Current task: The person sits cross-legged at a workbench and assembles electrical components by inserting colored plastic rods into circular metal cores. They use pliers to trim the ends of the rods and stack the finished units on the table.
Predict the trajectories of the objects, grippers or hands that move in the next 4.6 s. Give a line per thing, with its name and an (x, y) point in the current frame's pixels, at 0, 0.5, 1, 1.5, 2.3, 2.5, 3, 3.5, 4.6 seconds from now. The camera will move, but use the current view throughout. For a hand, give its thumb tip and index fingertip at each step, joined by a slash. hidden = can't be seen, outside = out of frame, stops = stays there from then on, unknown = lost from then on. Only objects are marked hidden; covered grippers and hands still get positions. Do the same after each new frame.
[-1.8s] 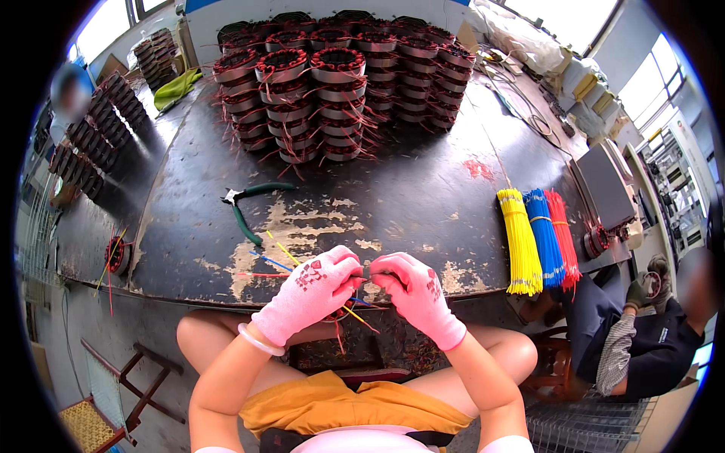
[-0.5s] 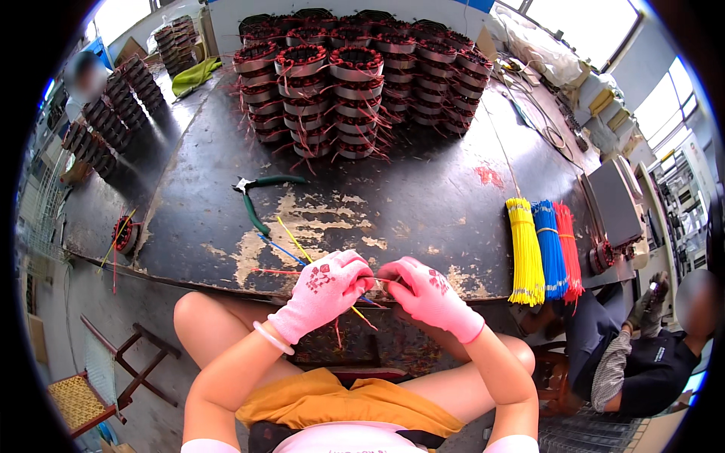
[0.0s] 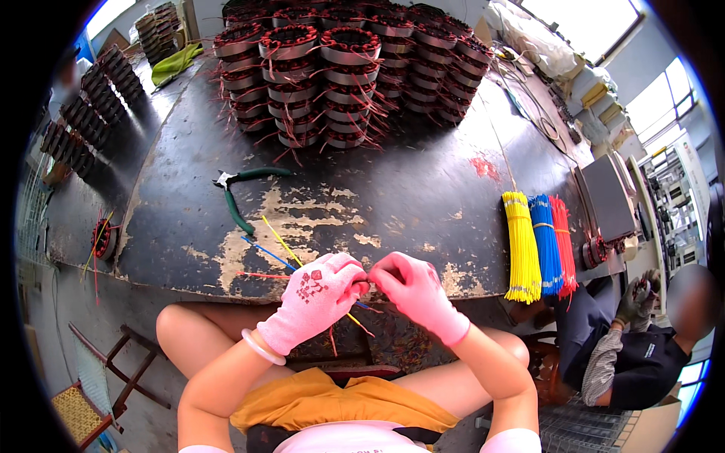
wound metal stator core with colored leads: (338, 301) (336, 301) (337, 303) (335, 304) (334, 306) (334, 305) (333, 305) (334, 306) (301, 280)
left hand: (360, 287)/(357, 280) (357, 290)/(360, 284) (357, 290)/(358, 284) (354, 290)/(356, 285) (355, 292)/(359, 288) (355, 292)/(359, 288) (356, 290)/(359, 286) (357, 289)/(358, 288) (313, 313)/(312, 254)
right hand: (373, 280)/(376, 271) (380, 291)/(376, 294) (384, 281)/(390, 266) (416, 280)/(416, 287) (374, 289)/(381, 277) (371, 295)/(366, 297) (369, 292)/(368, 294) (378, 295)/(379, 285) (346, 189)/(342, 173)

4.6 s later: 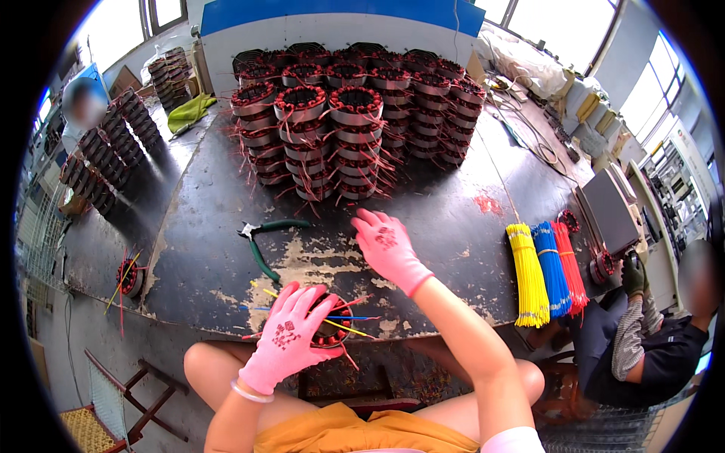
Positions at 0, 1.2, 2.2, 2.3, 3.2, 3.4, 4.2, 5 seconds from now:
wound metal stator core with colored leads: (324, 322) (303, 316) (304, 315) (301, 315) (309, 309) (326, 298) (334, 290) (332, 290)
green-handled cutting pliers: (257, 238) (257, 238) (257, 238) (257, 238) (385, 262) (421, 307) (398, 304) (403, 308)
left hand: (336, 351)/(334, 298) (320, 343)/(308, 292) (314, 337)/(303, 288) (318, 337)/(307, 289) (318, 342)/(316, 286) (329, 329)/(339, 274) (328, 323)/(349, 270) (327, 322)/(341, 265)
right hand: (360, 237)/(356, 222) (392, 231)/(392, 221) (358, 273)/(349, 261) (344, 258)/(338, 243) (393, 278)/(379, 275) (425, 318)/(407, 320) (394, 312)/(391, 323) (404, 319)/(403, 331)

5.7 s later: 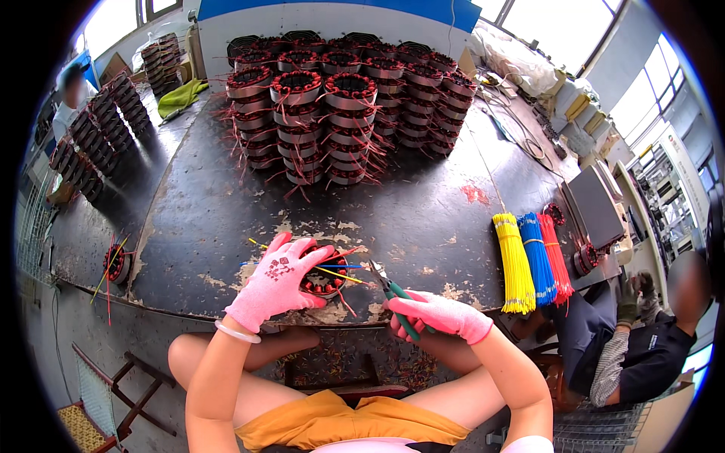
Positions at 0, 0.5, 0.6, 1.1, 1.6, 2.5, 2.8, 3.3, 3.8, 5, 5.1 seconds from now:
wound metal stator core with colored leads: (322, 273) (322, 273) (321, 273) (323, 276) (325, 275) (316, 271) (315, 271) (299, 272) (193, 262) (104, 256) (110, 252)
green-handled cutting pliers: (390, 289) (389, 287) (389, 288) (403, 288) (392, 287) (388, 290) (383, 283) (390, 280) (257, 218) stops
left hand: (318, 304)/(332, 249) (319, 304)/(331, 250) (318, 304)/(330, 250) (323, 305)/(322, 251) (331, 304)/(323, 249) (334, 291)/(302, 258) (334, 291)/(301, 256) (318, 295)/(287, 257) (206, 280)/(179, 248) (116, 264)/(95, 246) (123, 262)/(102, 243)
right hand: (391, 302)/(385, 310) (389, 300)/(391, 312) (390, 298)/(391, 311) (405, 299)/(392, 309) (392, 298)/(389, 309) (391, 294)/(381, 315) (383, 290)/(376, 308) (392, 288)/(385, 299) (255, 234)/(277, 204) (364, 300)/(357, 268) (365, 300)/(357, 268)

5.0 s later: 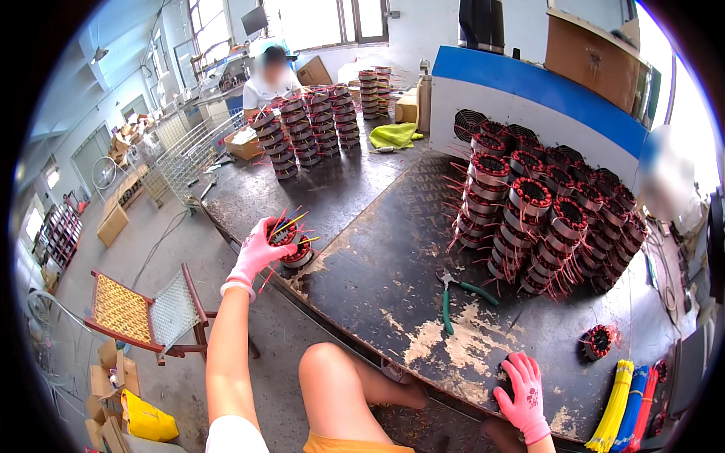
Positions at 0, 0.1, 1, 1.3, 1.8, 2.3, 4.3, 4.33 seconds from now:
wound metal stator core with colored leads: (282, 233) (289, 234) (292, 240) (288, 237) (291, 236) (290, 236) (308, 246) (308, 246)
left hand: (293, 249)/(275, 219) (300, 250)/(283, 221) (299, 263)/(281, 220) (301, 253)/(280, 217) (301, 253)/(283, 217) (299, 255)/(284, 218) (441, 343)/(439, 296) (451, 352)/(453, 308)

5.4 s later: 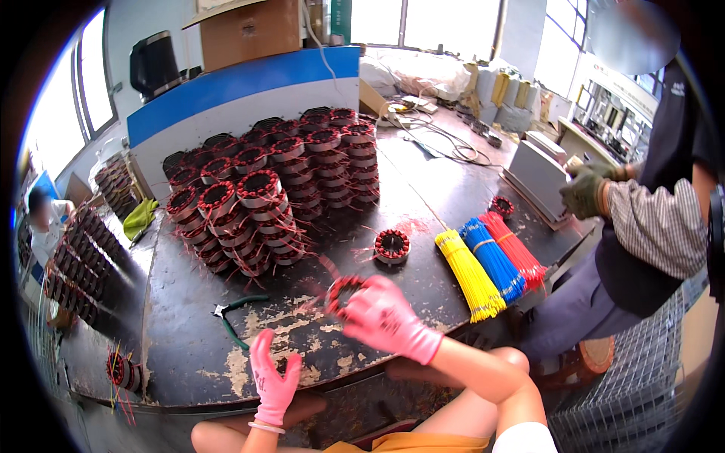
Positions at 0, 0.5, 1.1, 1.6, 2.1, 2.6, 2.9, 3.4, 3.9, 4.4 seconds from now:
wound metal stator core with red coils: (347, 298) (321, 338) (335, 332) (358, 337) (359, 355) (362, 353) (347, 352) (334, 358) stops
single yellow lead wire: hidden hidden hidden hidden hidden (484, 293) (492, 309) (288, 384) (303, 364) (301, 365)
left hand: (294, 359)/(270, 335) (353, 383)/(347, 363) (367, 372)/(349, 341) (353, 368)/(342, 343) (342, 373)/(332, 379) (348, 376)/(346, 363) (345, 382)/(348, 364) (335, 379)/(339, 369) (328, 359)/(330, 346) (332, 349)/(335, 337)
right hand: (351, 327)/(356, 313) (393, 337)/(402, 302) (335, 266)/(353, 243) (325, 283)/(332, 265) (486, 308)/(478, 327) (498, 317)/(485, 333) (506, 329)/(490, 359) (361, 384)/(365, 379) (357, 375)/(360, 370) (336, 341)/(335, 346)

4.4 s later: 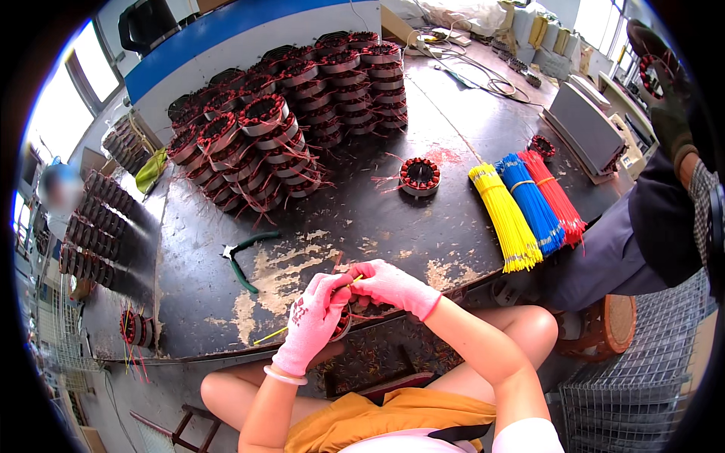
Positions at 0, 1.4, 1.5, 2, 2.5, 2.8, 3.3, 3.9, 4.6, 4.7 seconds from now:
wound metal stator core with red coils: (333, 320) (330, 316) (324, 318) (324, 314) (324, 314) (321, 315) stops
left hand: (342, 295)/(346, 281) (358, 303)/(357, 296) stops
right hand: (348, 285)/(348, 290) (370, 289)/(368, 280) (375, 295)/(372, 276) (367, 295)/(369, 309) (366, 291)/(369, 291) (376, 303)/(369, 279) (371, 296)/(371, 302) (372, 294)/(380, 296) (409, 322)/(427, 316) (395, 319)/(408, 307)

